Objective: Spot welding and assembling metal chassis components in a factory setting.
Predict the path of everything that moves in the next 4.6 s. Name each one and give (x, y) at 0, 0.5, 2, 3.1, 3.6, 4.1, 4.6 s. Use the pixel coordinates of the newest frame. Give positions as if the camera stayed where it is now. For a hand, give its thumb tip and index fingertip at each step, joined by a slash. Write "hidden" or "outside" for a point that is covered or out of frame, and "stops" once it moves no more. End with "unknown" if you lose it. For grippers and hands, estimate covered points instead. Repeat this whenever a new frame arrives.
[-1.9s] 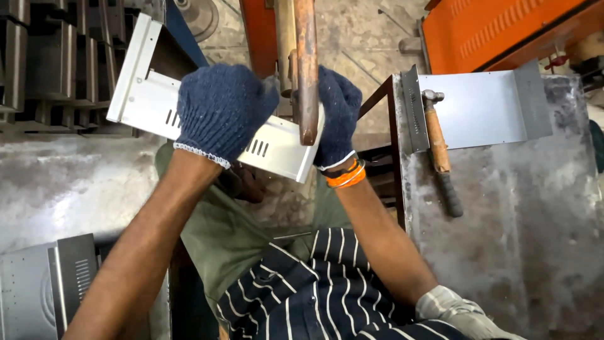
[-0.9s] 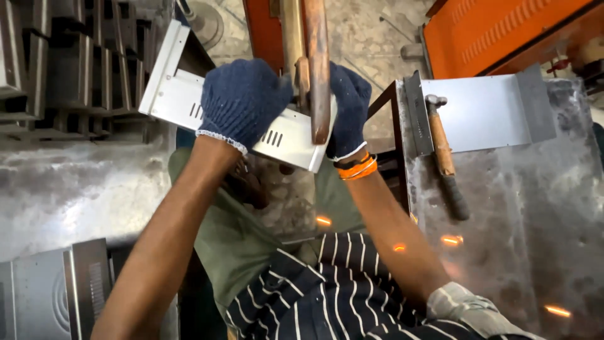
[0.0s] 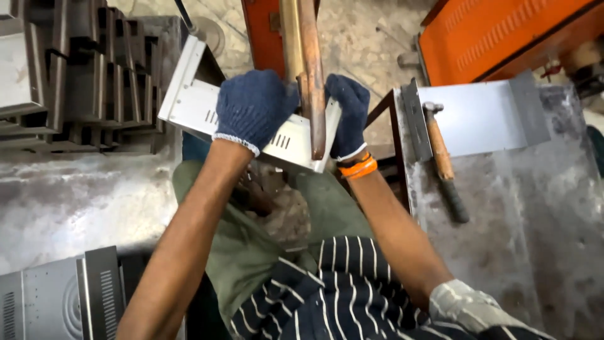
grey sheet-metal chassis with vent slots: (247, 123) (229, 217) outside (566, 251) stops
vented metal base panel with embossed rings: (61, 300) (61, 300) (61, 300) (61, 300) (61, 300) (46, 322) (72, 291)
left hand: (299, 86)/(276, 103) (293, 116)/(272, 127) (488, 278)/(484, 262) (413, 212)/(409, 207) (128, 262)/(102, 264) (97, 334)/outside outside/(48, 319)
right hand: (338, 90)/(331, 92) (323, 117)/(327, 111) (562, 179)/(594, 189) (457, 177)/(464, 181) (202, 266)/(208, 256) (153, 311)/(125, 290) outside/(79, 309)

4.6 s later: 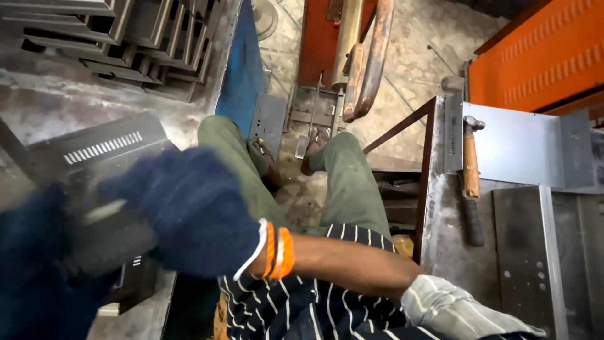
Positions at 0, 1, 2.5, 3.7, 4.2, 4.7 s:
vented metal base panel with embossed rings: (94, 189) (474, 83) (382, 69) (382, 70) (386, 69) (377, 74)
narrow flanged metal side panel: hidden hidden (78, 31) (296, 104) (297, 89) (300, 90)
left hand: (24, 209)/(73, 201) (401, 171)/(404, 159) (29, 13)/(5, 6) (278, 94)/(306, 106) (285, 81)/(318, 78) (342, 144)/(294, 96)
right hand: (138, 232)/(117, 177) (425, 173)/(405, 157) (367, 173)/(363, 163) (377, 167)/(382, 152) (373, 165)/(376, 153) (370, 169)/(379, 153)

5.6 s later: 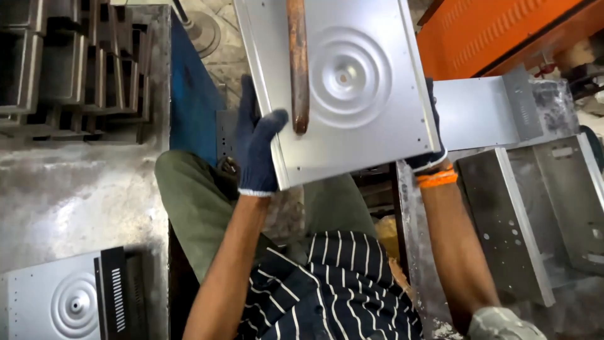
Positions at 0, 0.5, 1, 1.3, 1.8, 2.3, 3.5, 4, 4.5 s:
vented metal base panel with embossed rings: (335, 71) (344, 49) (327, 54) (301, 85) (324, 93) (383, 74) (398, 67) (394, 67) (349, 69)
narrow flanged metal side panel: (260, 94) (269, 68) (251, 81) (246, 134) (310, 164) (377, 156) (405, 139) (398, 143) (358, 145)
left hand: (278, 117)/(249, 76) (288, 92)/(260, 52) (286, 115)/(256, 69) (313, 168)/(261, 151) (186, 124)/(179, 105) (282, 106)/(258, 74) (353, 156)/(285, 85) (330, 152)/(280, 91) (289, 163)/(253, 111)
right hand: (421, 103)/(398, 91) (435, 79)/(411, 73) (441, 55)/(413, 55) (446, 93)/(408, 76) (428, 125)/(421, 113) (484, 97)/(483, 86) (499, 64)/(493, 53) (489, 75)/(487, 62) (454, 71)/(449, 58)

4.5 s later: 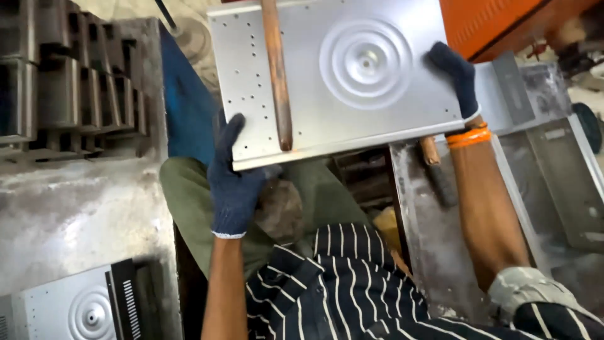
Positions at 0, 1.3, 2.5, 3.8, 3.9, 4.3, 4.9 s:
vented metal base panel with embossed rings: (335, 74) (246, 89) (328, 95) (343, 135) (344, 136) (344, 128) (338, 112)
narrow flanged metal side panel: (349, 146) (250, 168) (330, 163) (278, 152) (279, 153) (281, 148) (276, 133)
left hand: (279, 169)/(241, 121) (170, 175)/(129, 137) (243, 146)/(249, 139) (260, 98)/(267, 96) (261, 98)/(269, 100) (264, 89)/(272, 94) (254, 76)/(264, 83)
right hand: (442, 67)/(437, 55) (353, 81)/(333, 77) (396, 111)/(391, 103) (305, 98)/(333, 114) (305, 100)/(335, 117) (308, 93)/(338, 110) (306, 86)/(329, 95)

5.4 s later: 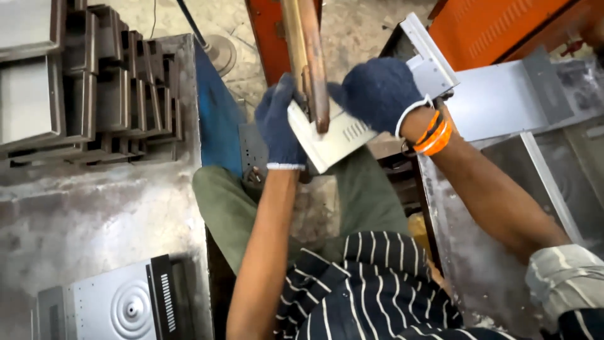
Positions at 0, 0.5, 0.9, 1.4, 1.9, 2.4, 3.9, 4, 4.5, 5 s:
vented metal base panel with embossed rings: (368, 113) (350, 177) (339, 184) (252, 145) (252, 135) (253, 126) (267, 113) (272, 116) (266, 129) (257, 126)
narrow flanged metal side panel: (304, 137) (340, 182) (334, 184) (335, 157) (333, 147) (335, 140) (345, 125) (347, 125) (344, 146) (336, 142)
left hand: (284, 83)/(291, 92) (209, 178)/(229, 171) (226, 181)/(237, 207) (307, 112)/(285, 130) (301, 96)/(279, 114) (302, 87)/(281, 106) (313, 79)/(296, 90) (314, 76)/(296, 90) (314, 88)/(296, 102) (306, 88)/(286, 105)
right hand: (329, 91)/(356, 103) (444, 105)/(439, 124) (442, 135)/(435, 115) (339, 100)/(325, 101) (326, 104)/(327, 88) (321, 101)/(328, 85) (349, 77)/(346, 96) (347, 82)/(345, 95) (349, 100)/(347, 109) (333, 101)/(334, 102)

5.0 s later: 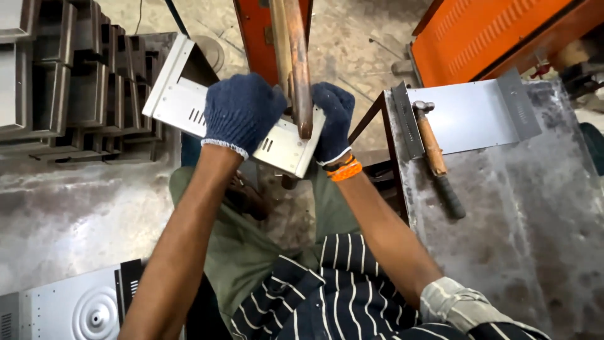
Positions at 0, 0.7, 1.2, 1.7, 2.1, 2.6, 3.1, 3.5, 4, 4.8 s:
vented metal base panel with embossed rings: (231, 125) (240, 126) (242, 181) (315, 239) (318, 250) (226, 136) (225, 122) (232, 115) (238, 116) (241, 116)
narrow flanged metal side panel: (311, 144) (314, 149) (338, 187) (429, 229) (432, 241) (310, 150) (313, 140) (316, 132) (316, 140) (317, 138)
left hand: (280, 89)/(261, 105) (289, 94)/(270, 104) (301, 146)/(283, 157) (375, 195)/(353, 227) (376, 201)/(351, 225) (278, 110)/(261, 122) (282, 93)/(265, 102) (284, 86)/(267, 92) (287, 88)/(271, 94) (291, 85)/(276, 95)
right hand: (310, 104)/(311, 105) (323, 105)/(322, 99) (324, 139)/(336, 140) (431, 155)/(404, 173) (441, 166)/(419, 186) (310, 98)/(308, 101) (314, 98)/(319, 84) (318, 91)/(320, 79) (321, 101)/(328, 90) (325, 100)/(326, 95)

